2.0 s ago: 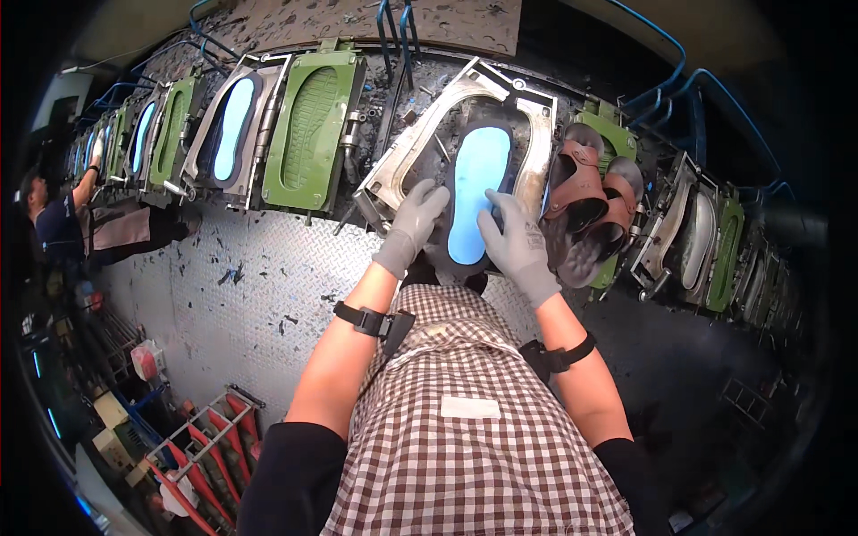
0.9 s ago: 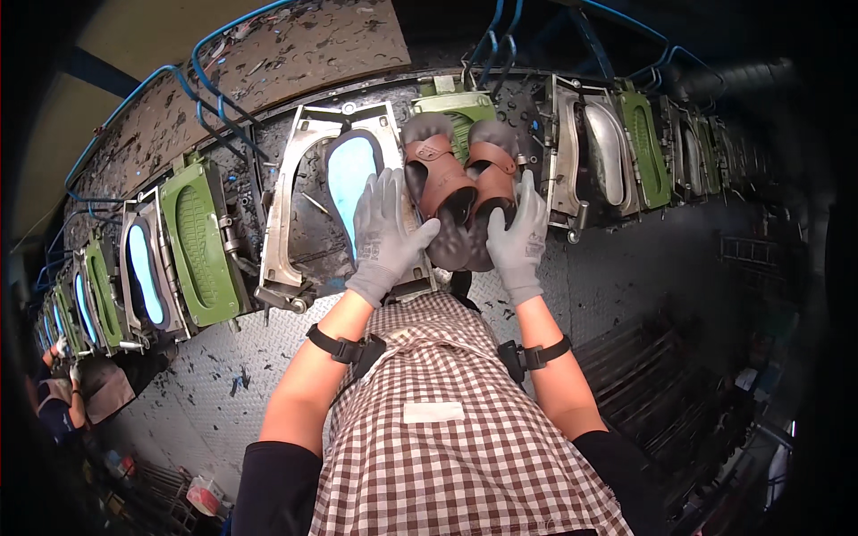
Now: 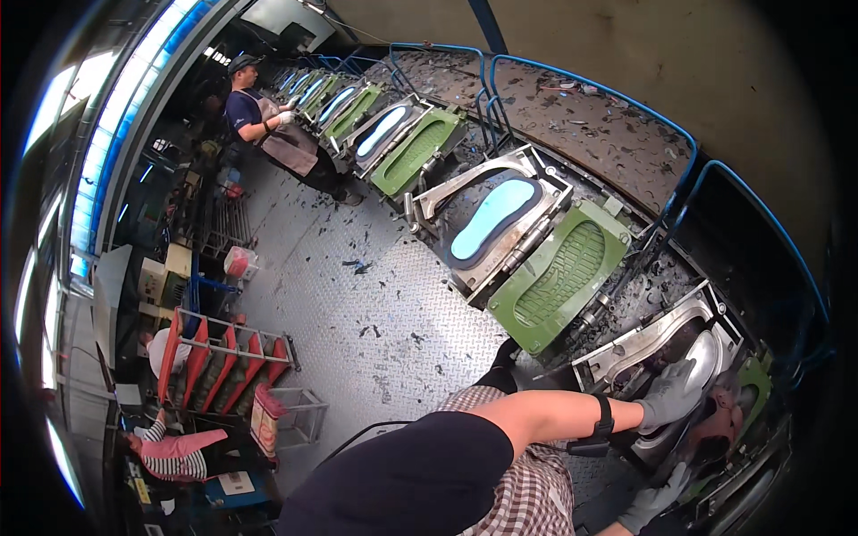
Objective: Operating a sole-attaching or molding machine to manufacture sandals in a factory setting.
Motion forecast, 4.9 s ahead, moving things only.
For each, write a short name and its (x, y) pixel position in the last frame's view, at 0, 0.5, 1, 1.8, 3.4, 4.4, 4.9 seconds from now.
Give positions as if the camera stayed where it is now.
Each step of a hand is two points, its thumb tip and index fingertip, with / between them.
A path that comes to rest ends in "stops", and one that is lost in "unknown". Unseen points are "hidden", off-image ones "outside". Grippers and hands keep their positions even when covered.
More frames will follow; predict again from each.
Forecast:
brown sandal upper with blue underside: (711, 422) (694, 404) (676, 384) (677, 388) stops
brown sandal upper with blue underside: (731, 402) (748, 385) (712, 451) (712, 451) (732, 504) (727, 512) (720, 498)
left hand: (696, 397)/(696, 363) (698, 356)/(689, 363) (643, 401)/(644, 405) (697, 370)/(698, 338) (691, 535)/(691, 523) (737, 503)/(741, 484) (726, 464)/(712, 463)
right hand: (672, 474)/(686, 463) (743, 417)/(751, 412) (636, 418)/(645, 406) (680, 400)/(704, 388) (693, 535)/(699, 526) (724, 519)/(740, 502) (729, 518)/(746, 502)

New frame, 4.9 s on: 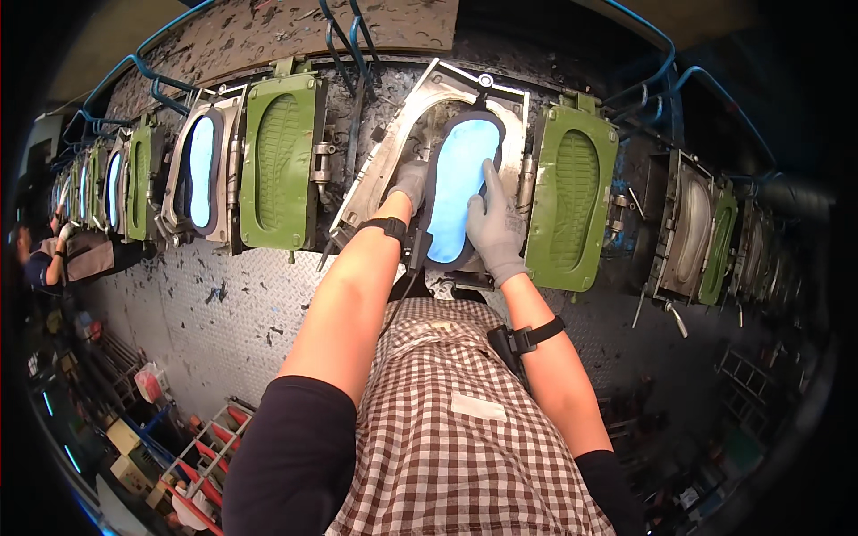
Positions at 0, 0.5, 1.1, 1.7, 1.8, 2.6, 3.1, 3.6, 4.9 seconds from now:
hinged metal mold frame: (385, 158) (385, 158) (385, 158) (385, 158) (380, 176) (422, 203) (415, 180) (422, 186) (431, 189)
left hand: (447, 155)/(440, 169) (450, 158)/(453, 158) (469, 173)/(436, 142) (348, 268)/(361, 243) (341, 278)/(350, 267) (449, 323)/(444, 323) (475, 281)/(480, 272) (457, 307)/(457, 316) (366, 271)/(352, 255)
right hand: (479, 196)/(489, 161) (484, 199)/(494, 164) (491, 194)/(484, 160) (438, 159)/(434, 149) (437, 154)/(434, 145) (439, 217)/(434, 179) (447, 249)/(429, 229) (451, 239)/(437, 210) (451, 131)/(461, 86)

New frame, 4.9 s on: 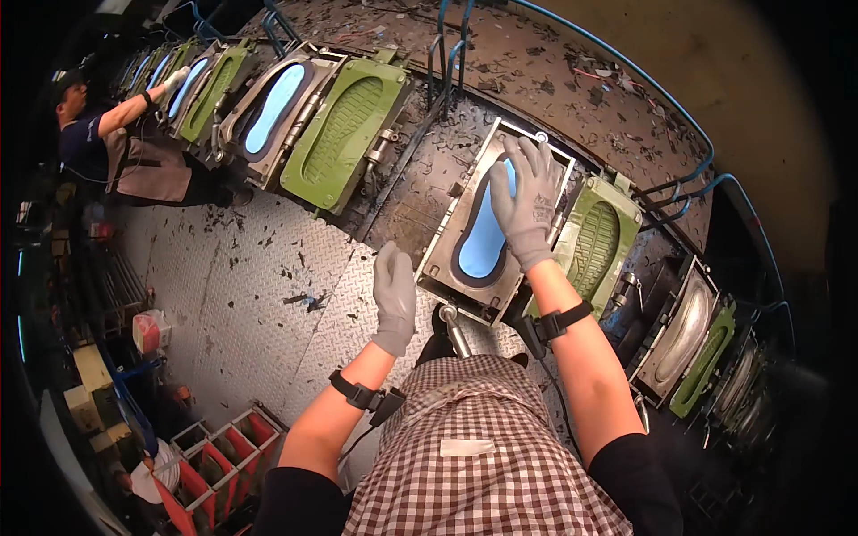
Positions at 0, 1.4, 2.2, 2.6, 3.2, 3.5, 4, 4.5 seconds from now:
left hand: (400, 253)/(394, 243) (651, 459)/(644, 451) unknown
right hand: (494, 170)/(509, 141) (642, 504)/(645, 495) outside outside outside outside outside outside

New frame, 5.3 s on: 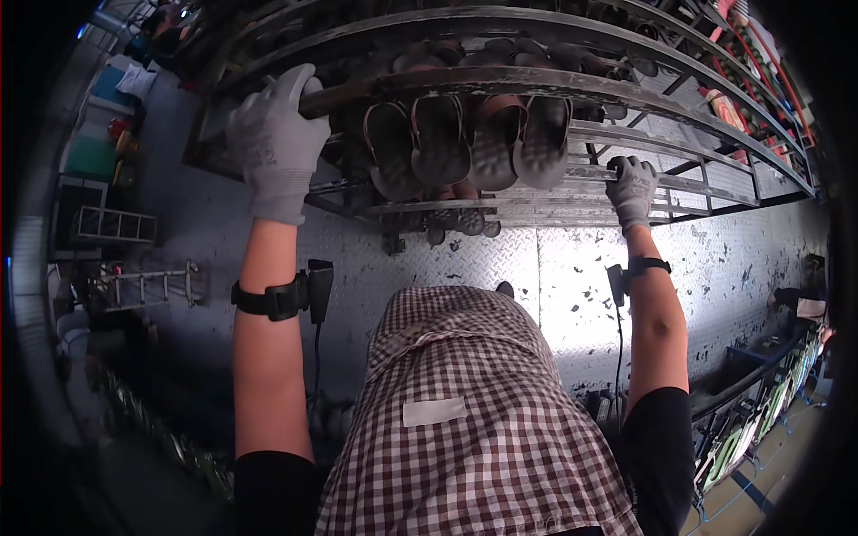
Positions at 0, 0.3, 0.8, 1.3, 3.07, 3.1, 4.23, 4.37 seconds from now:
metal shoe rack: (516, 127) (511, 123) (516, 114) (521, 111) (488, 107) stops
pair of brown sandals: (409, 225) (409, 225) (409, 225) (409, 225) (444, 186) (446, 178) (425, 359) (407, 403)
pair of brown sandals: (472, 221) (472, 221) (472, 221) (472, 221) (445, 207) (453, 198) (361, 308) (259, 359)
left hand: (313, 85)/(310, 70) (318, 77)/(312, 55) (321, 101)/(288, 52) (375, 318)/(369, 309) (415, 239)/(396, 232) (417, 227)/(398, 220) (362, 345)/(361, 349) (343, 409)/(343, 410)
right hand: (611, 181)/(613, 166) (617, 169)/(619, 153) (618, 161)/(623, 138) (608, 170)/(617, 145) (490, 219)/(510, 205) (491, 206)/(512, 189) (433, 296)/(430, 280) (353, 333)/(343, 313)

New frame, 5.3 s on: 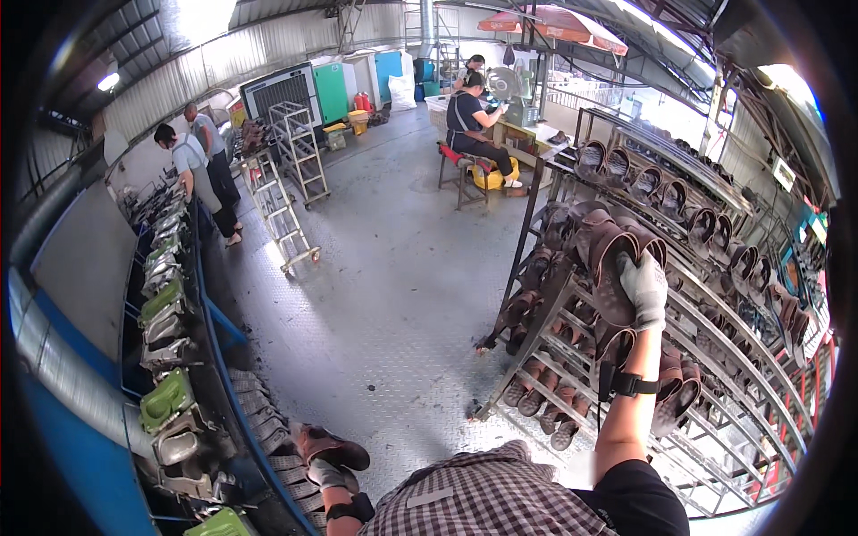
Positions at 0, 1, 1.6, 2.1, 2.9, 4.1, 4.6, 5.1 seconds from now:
pair of brown sandals: (328, 452) (316, 484) (328, 480) (331, 463) (310, 453) (302, 440) (301, 433) (300, 425)
pair of brown sandals: (617, 257) (607, 239) (618, 235) (604, 214) (572, 181) hidden (573, 151) (573, 140)
left hand: (323, 457)/(315, 453) (326, 473)/(318, 469) (332, 484)/(322, 480) (337, 473)/(328, 468) (309, 455)/(301, 449) (303, 443)/(296, 437) (300, 435)/(294, 430) (298, 425)/(292, 420)
right hand: (619, 255)/(632, 256) (614, 233)/(626, 232) (611, 220)/(618, 213) (609, 203)/(628, 200) (573, 173)/(596, 177) unknown

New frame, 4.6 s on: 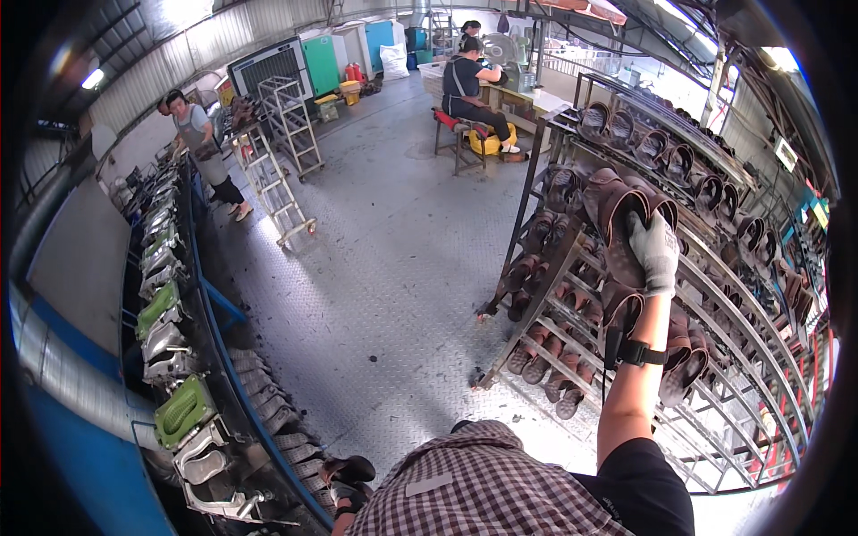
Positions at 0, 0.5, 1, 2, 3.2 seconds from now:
pair of brown sandals: (347, 473) (345, 468) (343, 462) (347, 454) (335, 406)
pair of brown sandals: (629, 220) (630, 207) (629, 194) (629, 189) (568, 174)
left hand: (347, 476)/(339, 471) (344, 468)/(336, 464) (343, 468)/(336, 464) (346, 465)/(339, 462) (340, 423)/(333, 419)
right hand: (634, 215)/(648, 215) (634, 201)/(647, 202) (634, 189)/(647, 188) (629, 178)/(638, 175) (557, 159)/(561, 159)

